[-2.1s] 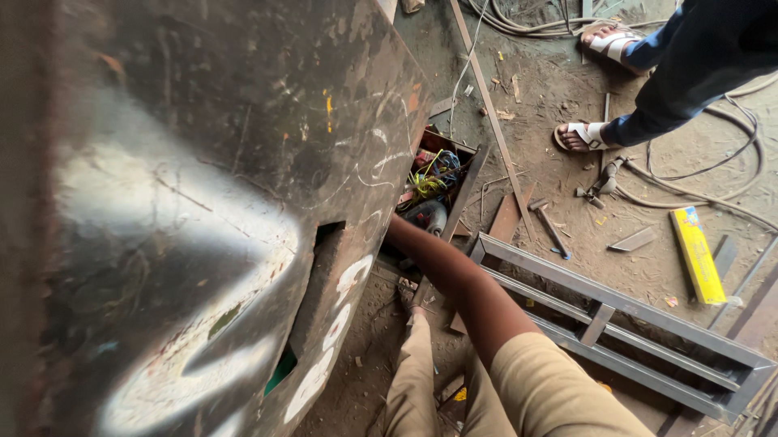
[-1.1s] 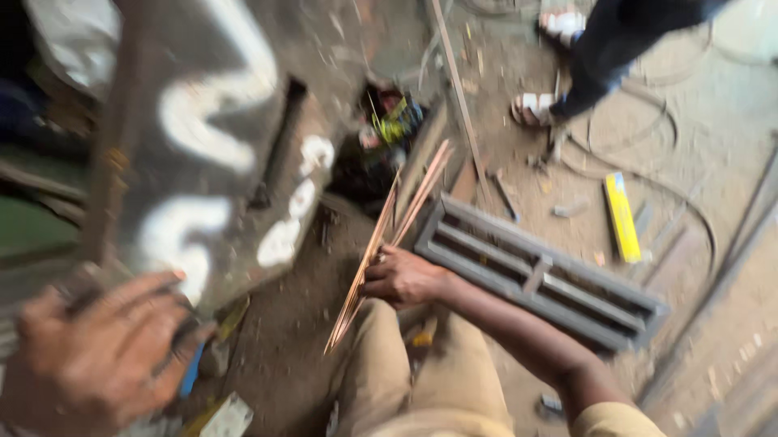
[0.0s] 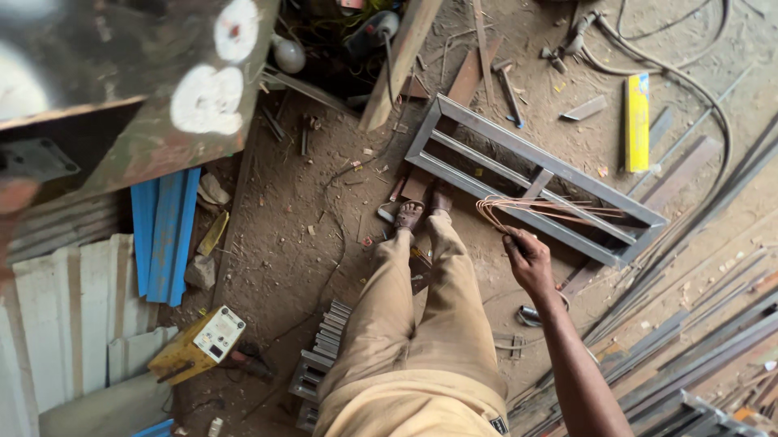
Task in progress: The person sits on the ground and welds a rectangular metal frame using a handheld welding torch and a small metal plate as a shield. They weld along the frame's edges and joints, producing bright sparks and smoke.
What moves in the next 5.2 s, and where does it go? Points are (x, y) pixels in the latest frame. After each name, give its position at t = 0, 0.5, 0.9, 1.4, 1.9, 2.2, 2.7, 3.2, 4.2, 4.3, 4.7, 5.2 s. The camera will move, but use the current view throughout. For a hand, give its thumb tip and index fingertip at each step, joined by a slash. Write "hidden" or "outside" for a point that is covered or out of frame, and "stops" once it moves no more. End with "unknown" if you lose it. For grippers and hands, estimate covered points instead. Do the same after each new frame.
bent copper wire rods: (523, 212) (463, 230) (437, 239) (426, 219) (369, 180) (333, 156) (271, 113) hidden hidden hidden hidden hidden
dark rectangular welding shield plate: hidden hidden hidden (364, 277) (388, 335) (365, 287) (380, 296) (382, 299) (382, 300) (379, 300) (363, 271) (367, 240)
left hand: (163, 253)/(143, 246) (304, 155)/(289, 134) unknown
right hand: (505, 237)/(503, 227) (481, 233)/(473, 228) (456, 241)/(451, 234) (442, 228)/(439, 225) (348, 159)/(360, 164) (329, 148)/(332, 146) (300, 126)/(300, 124) (361, 145)/(369, 144) (327, 150)/(326, 148) (343, 159)/(343, 156) (410, 217)/(413, 215) (419, 230)/(423, 229)

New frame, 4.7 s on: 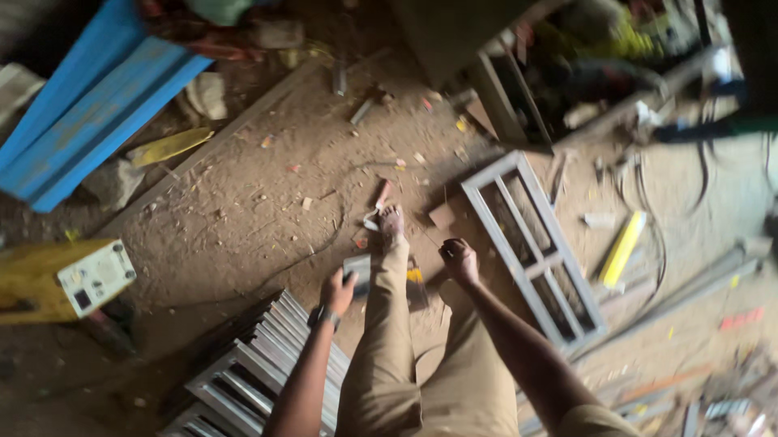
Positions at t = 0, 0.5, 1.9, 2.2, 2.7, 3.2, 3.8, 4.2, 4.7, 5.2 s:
bent copper wire rods: hidden hidden outside outside outside (577, 420) outside (525, 396) (528, 351) (514, 373)
dark rectangular welding shield plate: (357, 273) (381, 243) (409, 430) outside outside (527, 405) (516, 399) (494, 370) (488, 361) (474, 348)
left hand: (359, 271)/(353, 267) (378, 237)/(379, 221) outside outside outside (562, 419)/(560, 421) (536, 412)/(537, 410) (520, 386)/(516, 383) (510, 377)/(506, 369) (496, 360)/(494, 356)
right hand: (439, 247)/(443, 246) (436, 263)/(439, 264) outside outside outside (542, 436)/(546, 436) (525, 401)/(519, 405) (516, 396)/(511, 396) (513, 397)/(519, 399) outside

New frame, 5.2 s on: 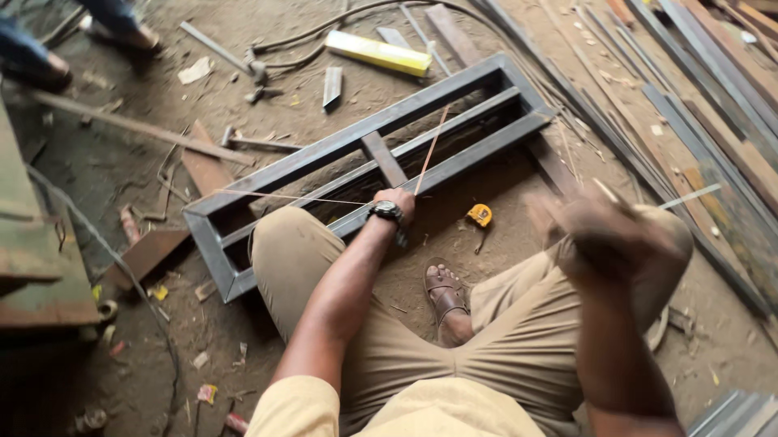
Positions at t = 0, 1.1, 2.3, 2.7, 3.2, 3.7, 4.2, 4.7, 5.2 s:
bent copper wire rods: (419, 182) (419, 194) (472, 158) (519, 93) outside outside outside outside outside
dark rectangular welding shield plate: (402, 233) (405, 242) (441, 207) (401, 121) (409, 95) (394, 98) (390, 81) (389, 98) (402, 75)
welding electrode holder: hidden hidden (570, 233) (570, 233) (605, 239) (655, 126) (574, 142) (583, 138) (597, 144)
left hand: (408, 207)/(407, 207) (408, 213)/(405, 211) (446, 172)/(455, 166) (430, 85)/(429, 81) (433, 36)/(430, 41) (410, 53)/(408, 56) (405, 30)/(373, 40) (395, 75)/(397, 67) (399, 62)/(398, 70)
right hand: (521, 192)/(534, 172) (711, 395)/(751, 373) (650, 273)/(694, 267) (589, 255)/(618, 250) (568, 240)/(599, 239) (643, 149)/(683, 125) (585, 141)/(587, 134) (566, 143)/(586, 136) (577, 149)/(599, 141)

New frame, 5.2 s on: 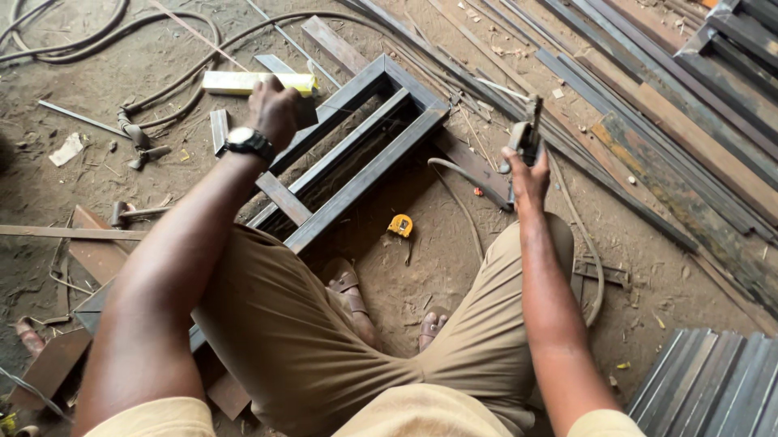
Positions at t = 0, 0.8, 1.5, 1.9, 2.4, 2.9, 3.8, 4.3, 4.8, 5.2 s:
bent copper wire rods: (231, 61) (288, 172) (281, 163) stops
dark rectangular welding shield plate: (300, 112) (321, 211) (357, 137) (431, 154) (442, 169) (328, 122) (460, 186) (457, 187) (365, 140) (371, 141)
welding electrode holder: (526, 138) (540, 151) (496, 156) (490, 157) stops
left hand: (292, 99)/(294, 107) (324, 197)/(331, 190) (339, 145)/(329, 131) (404, 174)/(399, 165) (415, 188)/(413, 176) (323, 160)/(312, 155) (418, 216)/(411, 209) (416, 217)/(408, 208) (359, 178)/(349, 173) (364, 180)/(354, 174)
right hand: (506, 150)/(528, 134) (515, 173)/(554, 148) (478, 183)/(519, 152) (471, 187)/(511, 150) (480, 184)/(508, 152) (466, 189)/(507, 151) (523, 177)/(512, 175) (494, 177)/(505, 153) (469, 189)/(512, 153) (469, 189)/(511, 154)

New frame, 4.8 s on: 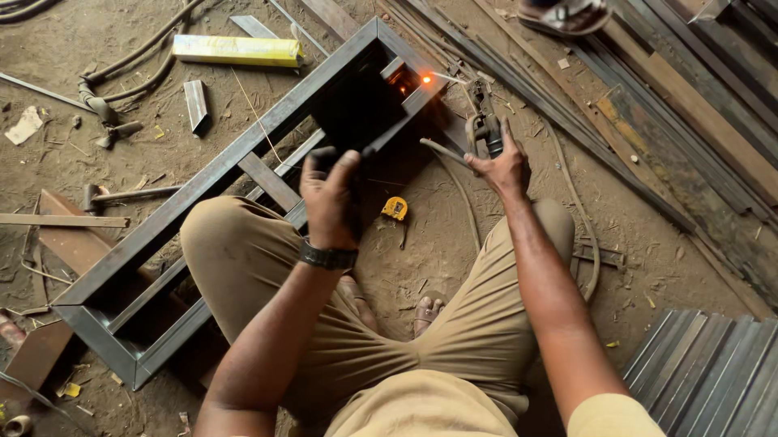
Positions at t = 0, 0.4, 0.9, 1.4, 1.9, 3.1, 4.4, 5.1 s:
dark rectangular welding shield plate: (357, 112) (364, 113) (455, 160) (340, 111) (433, 143) (453, 153) (439, 149) (379, 124)
left hand: (353, 155)/(341, 150) (358, 157)/(347, 150) (418, 193)/(412, 183) (343, 152)/(331, 146) (399, 179)/(391, 168) (412, 187)/(405, 175) (403, 185)/(396, 174) (365, 164)/(355, 157)
right hand: (464, 158)/(509, 118) (465, 158)/(508, 119) (504, 150)/(504, 116) (464, 158)/(507, 116) (475, 149)/(505, 118) (498, 138)/(507, 114) (480, 151)/(504, 117) (462, 155)/(506, 115)

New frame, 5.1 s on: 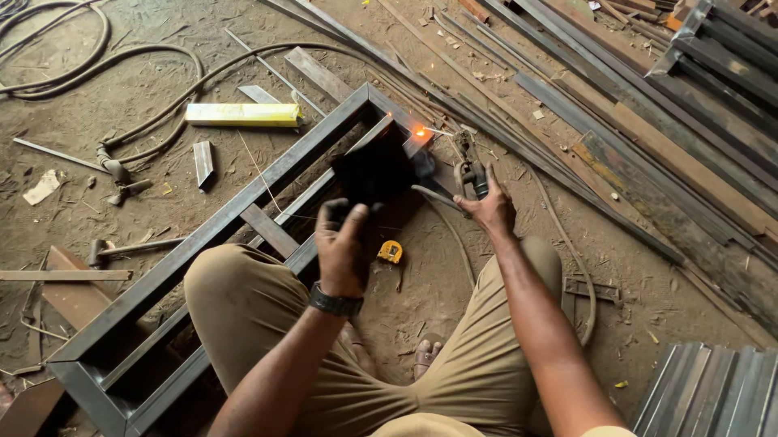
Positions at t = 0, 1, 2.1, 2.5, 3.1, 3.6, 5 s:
dark rectangular welding shield plate: (374, 172) (439, 204) (440, 204) (439, 205) (343, 162) (444, 204) (438, 198)
left hand: (362, 208)/(353, 202) (406, 233)/(400, 222) (405, 232)/(401, 219) (405, 231)/(398, 220) (341, 200)/(330, 193) (409, 235)/(404, 223) (407, 230)/(402, 219)
right hand: (455, 201)/(493, 164) (462, 191)/(488, 161) (475, 185)/(491, 161) (484, 190)/(489, 160) (454, 197)/(492, 162) (478, 184)/(493, 159) (471, 179)/(493, 160)

